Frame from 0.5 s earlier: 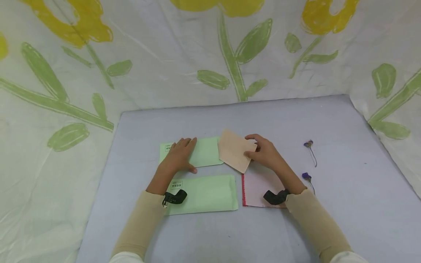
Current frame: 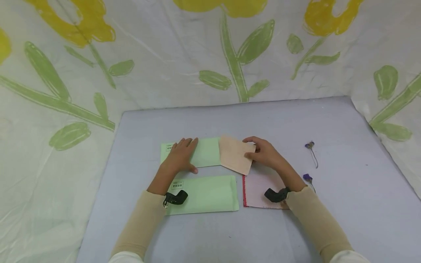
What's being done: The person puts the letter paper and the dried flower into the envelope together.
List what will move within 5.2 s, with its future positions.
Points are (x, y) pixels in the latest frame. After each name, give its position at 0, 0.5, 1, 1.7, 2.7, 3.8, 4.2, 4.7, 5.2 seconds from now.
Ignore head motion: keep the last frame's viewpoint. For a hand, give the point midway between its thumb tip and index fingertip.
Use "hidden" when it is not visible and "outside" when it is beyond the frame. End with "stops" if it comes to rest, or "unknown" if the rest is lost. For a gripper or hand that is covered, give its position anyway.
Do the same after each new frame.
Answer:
peach letter paper: (237, 154) (235, 155) (235, 154) (236, 154) (232, 153) (229, 153) stops
right hand: (241, 149) (241, 148) (242, 144) (243, 144) (247, 141) (238, 144) (236, 145) (231, 146) (229, 147)

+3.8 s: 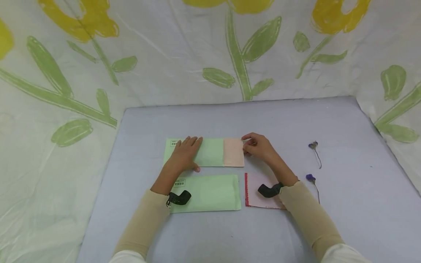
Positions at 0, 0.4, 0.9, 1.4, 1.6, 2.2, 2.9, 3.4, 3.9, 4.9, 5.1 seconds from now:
brownish dried flower: (316, 152) (316, 152) (316, 152) (316, 152) (316, 152) (316, 152) (316, 152) (316, 152) (319, 157) (293, 145) (284, 148)
right hand: (241, 143) (239, 144) (234, 145) (232, 145) (230, 145) (224, 145) (221, 143) (256, 134) (307, 141) (293, 132) (287, 135)

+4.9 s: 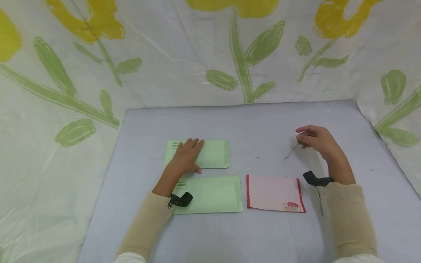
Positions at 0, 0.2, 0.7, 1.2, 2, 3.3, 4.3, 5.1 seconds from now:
brownish dried flower: (295, 147) (285, 150) (272, 149) (258, 148) (250, 151) (231, 152) (226, 151) hidden
right hand: (295, 135) (289, 138) (277, 141) (267, 147) (259, 144) (237, 146) (225, 148) (223, 141)

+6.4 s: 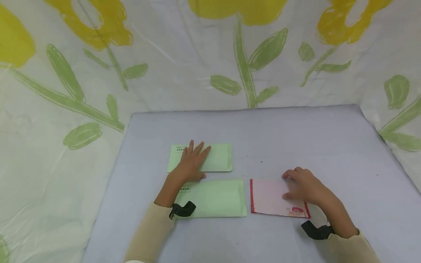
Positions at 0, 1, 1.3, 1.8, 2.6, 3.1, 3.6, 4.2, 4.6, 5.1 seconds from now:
pink letter paper with red edges: (279, 198) (277, 191) (272, 185) (266, 194) (264, 200) (267, 201) (266, 199) (265, 198) (262, 196) (258, 196)
left hand: (206, 161) (212, 200) (213, 199) stops
right hand: (280, 188) (287, 182) (283, 180) (272, 186) (267, 189) (269, 188) (267, 182) (283, 180) (279, 178) (272, 178)

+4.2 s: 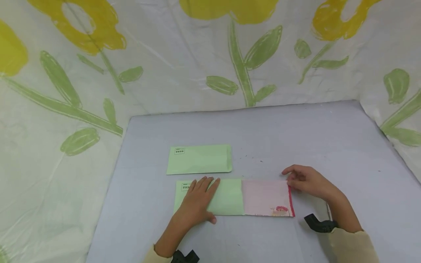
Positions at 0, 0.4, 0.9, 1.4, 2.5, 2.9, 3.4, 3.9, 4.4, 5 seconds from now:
pink letter paper with red edges: (265, 198) (262, 197) (257, 196) (256, 196) (251, 196) (247, 197) (246, 198) (246, 202) stops
right hand: (283, 180) (278, 177) (271, 178) (268, 180) (257, 184) (250, 187) (244, 192) (238, 191) (237, 189) (236, 186)

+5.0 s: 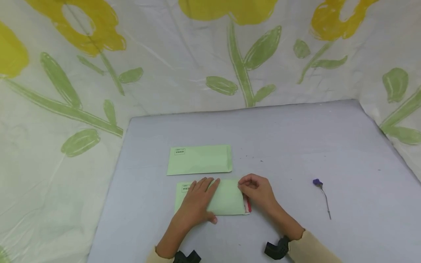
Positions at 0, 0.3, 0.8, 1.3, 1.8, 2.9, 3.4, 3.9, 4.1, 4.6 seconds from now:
pink letter paper with red edges: (247, 204) (248, 209) (247, 201) (246, 198) (244, 192) hidden hidden hidden hidden hidden
purple dried flower: (324, 194) (324, 194) (324, 194) (324, 194) (324, 194) (324, 194) (290, 181) (263, 183) (259, 185) (250, 190)
right hand: (236, 186) (234, 194) (243, 191) (247, 187) (244, 188) (311, 180) (289, 168) (270, 174) (266, 179) (258, 184)

